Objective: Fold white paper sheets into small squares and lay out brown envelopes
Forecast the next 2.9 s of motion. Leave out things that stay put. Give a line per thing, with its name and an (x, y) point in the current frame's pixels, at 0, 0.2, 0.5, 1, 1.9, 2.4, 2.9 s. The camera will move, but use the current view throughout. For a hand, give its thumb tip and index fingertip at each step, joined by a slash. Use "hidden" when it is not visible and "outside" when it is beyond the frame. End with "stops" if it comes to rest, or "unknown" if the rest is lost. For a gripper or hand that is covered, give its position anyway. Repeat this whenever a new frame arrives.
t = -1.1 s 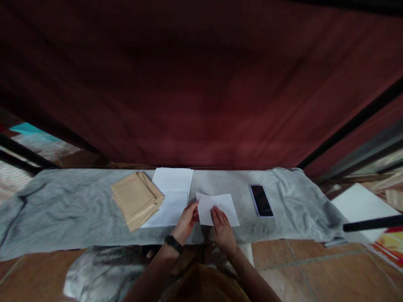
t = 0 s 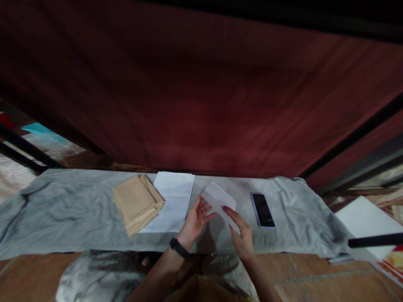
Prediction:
folded white paper sheet: (220, 204) (212, 213) (209, 222) (213, 216) stops
left hand: (200, 198)/(206, 199) (191, 201)/(204, 208) (197, 224)/(199, 221) (202, 216)/(203, 207) (212, 225)/(213, 212) (209, 225)/(210, 211) (213, 221)/(211, 208)
right hand: (229, 222)/(223, 211) (224, 237)/(213, 220) (211, 249)/(204, 229) (222, 219)/(222, 207) (219, 206)/(216, 200) (214, 215)/(211, 206) (220, 221)/(220, 209)

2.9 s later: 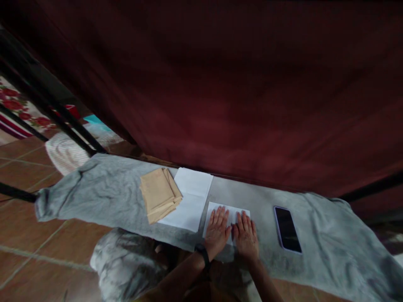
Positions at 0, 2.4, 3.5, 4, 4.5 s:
folded white paper sheet: (227, 223) (241, 223) (234, 220) (234, 226) (233, 224)
left hand: (228, 227)/(228, 213) (233, 213)/(230, 212) (221, 222)/(219, 212) (216, 232)/(220, 231) (218, 228)/(218, 230)
right hand: (236, 229)/(237, 216) (247, 239)/(243, 242) (248, 221)/(247, 217) (246, 235)/(247, 229) (248, 233)/(248, 224)

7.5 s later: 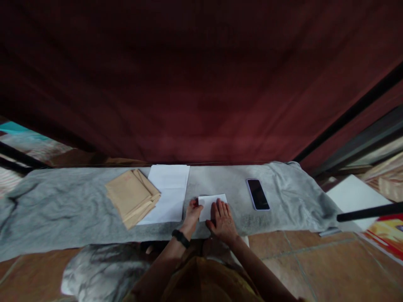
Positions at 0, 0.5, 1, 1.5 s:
folded white paper sheet: (213, 207) (214, 196) (212, 203) (210, 203)
right hand: (210, 221)/(214, 204) (217, 207)/(215, 197) (225, 206)/(226, 200) (217, 209)/(217, 199)

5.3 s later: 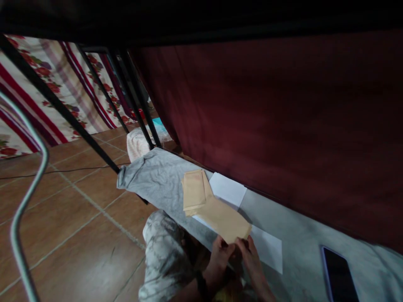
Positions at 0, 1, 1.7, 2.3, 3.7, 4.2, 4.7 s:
brown envelope: (224, 219) (233, 230) (247, 258) (241, 257) (259, 295) (263, 298) (251, 269)
left hand: (238, 245)/(236, 240) (234, 244)/(231, 247) (245, 273)/(253, 246) (251, 283)/(260, 252) (247, 296)/(266, 291) (242, 288)/(260, 287) (237, 273)/(252, 251)
right hand: (240, 239)/(235, 232) (259, 248)/(253, 244) (264, 272)/(256, 269) (281, 278)/(276, 272) unknown

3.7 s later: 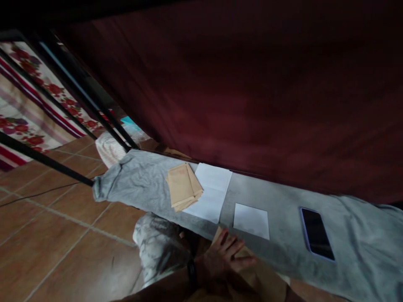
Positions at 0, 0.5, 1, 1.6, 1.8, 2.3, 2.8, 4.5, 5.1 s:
brown envelope: (248, 265) (250, 268) (239, 246) (219, 218) (219, 217) (219, 217) (223, 219) (240, 212) (257, 204)
left hand: (238, 269)/(253, 261) (234, 264)/(248, 258) (228, 252)/(239, 230) (213, 229)/(215, 204) (213, 228)/(214, 204) (213, 229)/(215, 204) (216, 231)/(220, 205) (230, 225)/(228, 202) (252, 228)/(249, 221)

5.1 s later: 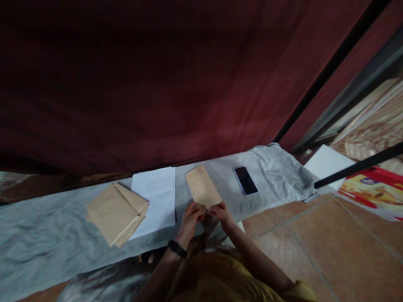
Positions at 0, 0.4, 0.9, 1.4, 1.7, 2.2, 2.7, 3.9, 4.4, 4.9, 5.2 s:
brown envelope: (203, 187) (197, 192) (197, 194) (197, 193) (199, 194) (197, 192) (198, 192) (198, 192) (210, 180) (200, 191) (200, 190)
left hand: (204, 209)/(202, 204) (190, 214)/(189, 203) (205, 185)/(204, 173) (207, 209)/(208, 196) (208, 218)/(208, 205) (200, 215)/(206, 207) (192, 216)/(195, 202) (192, 209)/(190, 201) (200, 204)/(199, 198) (195, 213)/(191, 203) (202, 206)/(202, 195)
right hand: (210, 206)/(211, 205) (211, 213)/(204, 204) (209, 213)/(203, 204) (210, 200)/(203, 194) (199, 187)/(197, 179) (212, 208)/(205, 199) (208, 226)/(204, 212) (208, 222)/(202, 213) (213, 198)/(208, 198) (211, 215)/(208, 214) (212, 222)/(207, 209)

